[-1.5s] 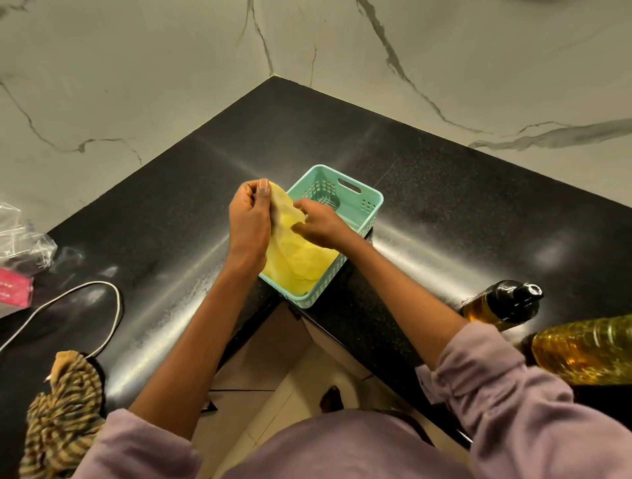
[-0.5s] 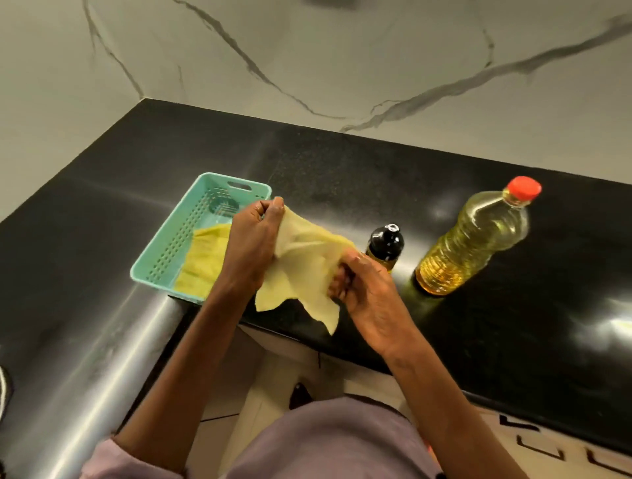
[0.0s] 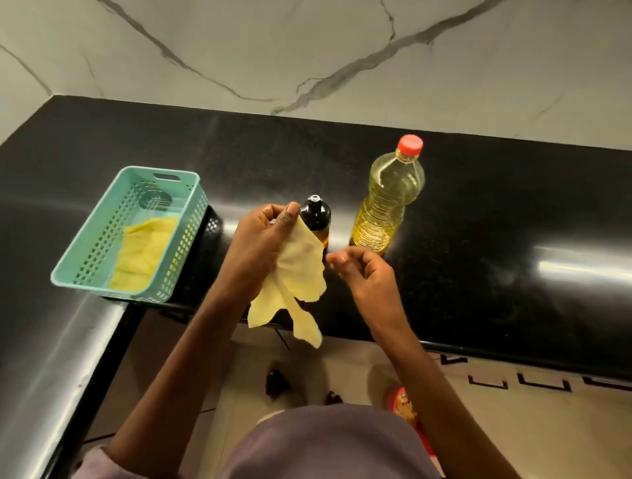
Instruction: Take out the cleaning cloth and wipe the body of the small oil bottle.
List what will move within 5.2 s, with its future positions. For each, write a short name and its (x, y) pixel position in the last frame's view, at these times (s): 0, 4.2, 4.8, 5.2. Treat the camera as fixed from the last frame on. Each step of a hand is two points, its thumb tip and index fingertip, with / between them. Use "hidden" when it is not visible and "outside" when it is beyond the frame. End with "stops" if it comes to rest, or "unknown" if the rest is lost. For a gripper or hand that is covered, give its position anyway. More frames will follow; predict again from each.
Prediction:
yellow cleaning cloth: (293, 272) (282, 263) (265, 256) (275, 256)
left hand: (296, 204)/(299, 219) (232, 230)/(283, 219) (237, 241)/(292, 238) (232, 226)/(289, 208)
right hand: (334, 256)/(332, 256) (313, 250)/(311, 242) (268, 288)/(261, 284) (301, 257)/(304, 255)

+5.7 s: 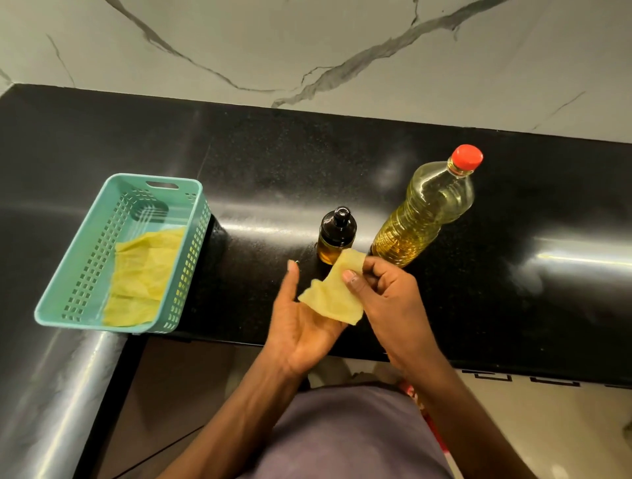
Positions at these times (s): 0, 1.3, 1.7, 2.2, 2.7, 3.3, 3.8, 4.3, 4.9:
yellow cleaning cloth: (336, 291) (343, 316) (330, 298) (305, 280) (324, 276) (350, 293) (332, 273) (341, 285) (341, 287)
left hand: (300, 257)/(350, 269) (297, 273)/(338, 277) (326, 282)/(334, 261) (301, 260)/(325, 247) (314, 264)/(318, 242) (337, 289)/(337, 278) (320, 265)/(339, 269) (327, 280)/(330, 268) (330, 281)/(333, 269)
right hand: (343, 273)/(338, 258) (378, 289)/(369, 279) (346, 277)/(335, 248) (310, 302)/(312, 272) (348, 283)/(343, 281) (373, 269)/(375, 255) (332, 292)/(334, 268) (352, 281)/(352, 264) (353, 278)/(350, 265)

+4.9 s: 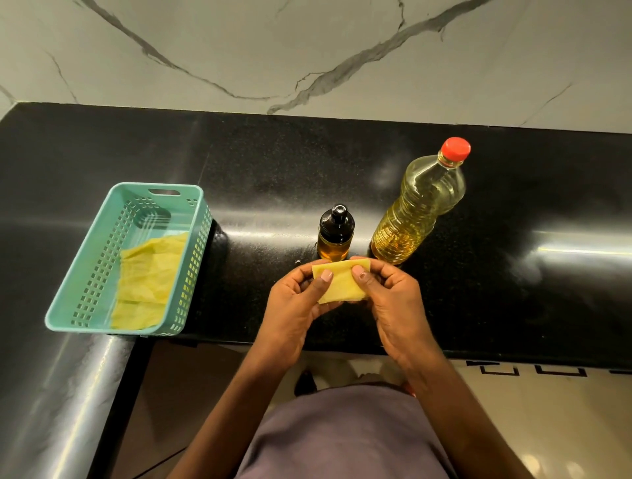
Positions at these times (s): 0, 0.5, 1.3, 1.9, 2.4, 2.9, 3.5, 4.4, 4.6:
yellow cleaning cloth: (341, 281) (337, 284) (333, 288) (340, 275) (335, 271) (341, 269) (331, 272) (332, 202) (334, 207)
left hand: (330, 274)/(333, 264) (325, 279)/(329, 264) (321, 280)/(332, 270) (325, 279)/(329, 269) (332, 273)/(337, 264) (336, 270)/(339, 259) (322, 267)/(324, 258) (347, 228)/(339, 210) (343, 232)/(335, 222)
right hand: (353, 271)/(349, 259) (351, 277)/(348, 264) (348, 272)/(338, 269) (359, 258)/(350, 249) (343, 276)/(340, 259) (353, 268)/(357, 246) (340, 280)/(336, 250) (340, 200)/(333, 197) (337, 217)/(328, 215)

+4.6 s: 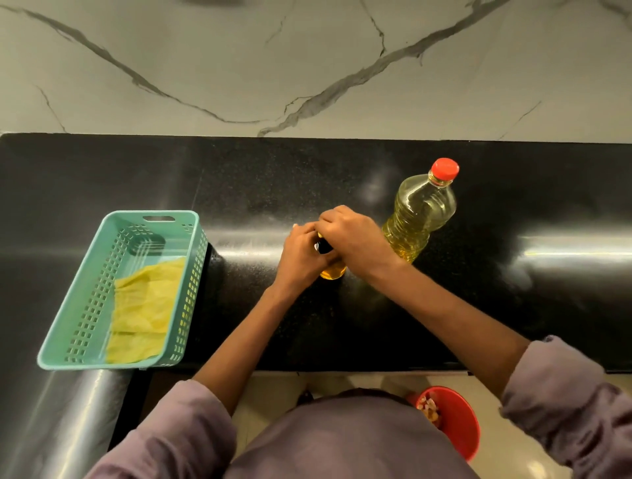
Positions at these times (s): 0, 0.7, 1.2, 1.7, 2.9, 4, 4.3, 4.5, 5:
yellow cleaning cloth: (331, 227) (339, 241) (313, 237) hidden (339, 239) (339, 269) (330, 249) stops
small oil bottle with black cap: (331, 254) (326, 258) (327, 258) (317, 263) (324, 259) (318, 269) (319, 267) (318, 263) (314, 263)
left hand: (340, 251)/(331, 241) (340, 263)/(317, 209) (341, 262)/(315, 212) (321, 258)/(329, 251) (332, 262)/(323, 215) (310, 270)/(309, 236) (332, 271)/(309, 242) (329, 266)/(309, 238) (315, 270)/(322, 238)
right hand: (334, 237)/(326, 235) (349, 239)/(336, 229) (318, 220)/(314, 220) (316, 254)/(318, 254) (346, 243)/(337, 229) (340, 271)/(327, 266) (341, 257)/(332, 240) (340, 258)/(328, 238) (324, 255)/(312, 255)

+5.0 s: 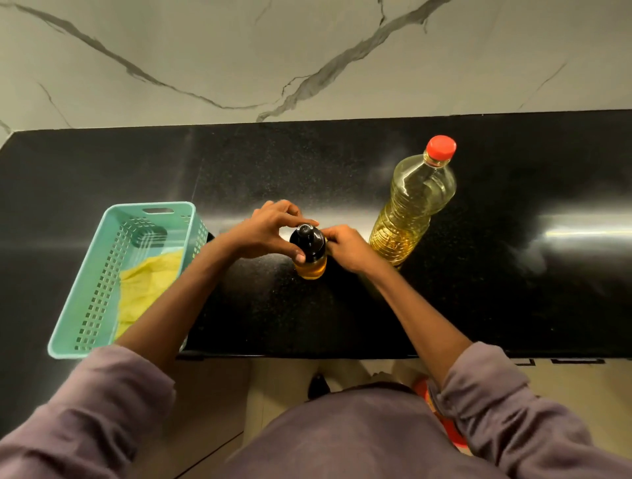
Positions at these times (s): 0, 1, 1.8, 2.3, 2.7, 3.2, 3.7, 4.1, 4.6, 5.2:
yellow cleaning cloth: (324, 234) (327, 237) (314, 229) (322, 258) (313, 233) (315, 238) (307, 253) (308, 252) (287, 268) (337, 281)
small oil bottle with black cap: (309, 252) (311, 252) (311, 252) (303, 248) (296, 243) (299, 242) (282, 234) (273, 234) (268, 232) (262, 212)
left hand: (308, 259)/(318, 225) (317, 262)/(304, 225) (323, 258)/(297, 231) (296, 250)/(293, 225) (311, 250)/(289, 223) (316, 250)/(290, 219) (296, 225)/(274, 213) (280, 217)/(261, 209) (278, 218)/(257, 204) (277, 203)/(253, 186)
right hand: (322, 243)/(309, 243) (323, 247)/(301, 235) (326, 242)/(306, 224) (326, 260)/(317, 262) (319, 233)/(309, 219) (315, 248)/(310, 246) (319, 255)/(309, 252) (295, 265)/(290, 256) (285, 272)/(276, 266) (337, 285)/(329, 277)

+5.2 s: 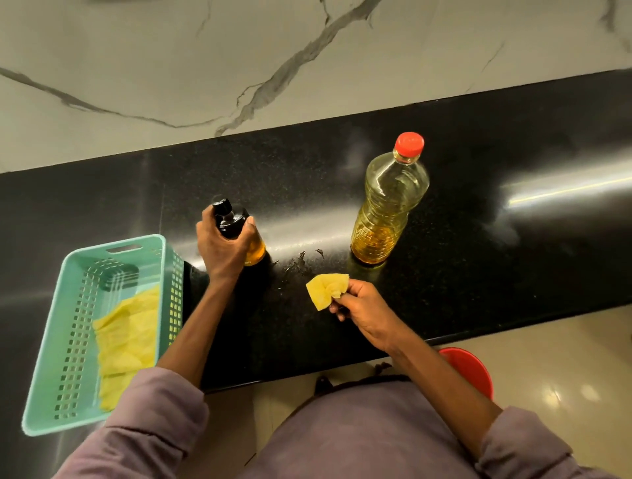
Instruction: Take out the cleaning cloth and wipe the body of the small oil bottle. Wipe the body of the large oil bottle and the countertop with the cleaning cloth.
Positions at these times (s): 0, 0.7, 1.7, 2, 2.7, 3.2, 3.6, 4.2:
yellow cleaning cloth: (327, 289) (324, 286) (412, 226) (428, 132) (426, 121) (405, 132) (382, 157) (438, 148)
small oil bottle with black cap: (238, 232) (239, 236) (254, 231) stops
left hand: (252, 220)/(224, 206) (258, 234)/(224, 213) (410, 233)/(413, 206) (429, 161)/(389, 124) (423, 155)/(395, 109) (416, 159)/(405, 144) (421, 153)/(414, 140) (447, 155)/(442, 138)
right hand: (328, 293)/(318, 287) (328, 289)/(316, 284) (426, 227)/(415, 202) (436, 136)/(435, 109) (438, 126)/(427, 108) (411, 140)/(393, 134) (384, 152)/(384, 156) (443, 150)/(434, 145)

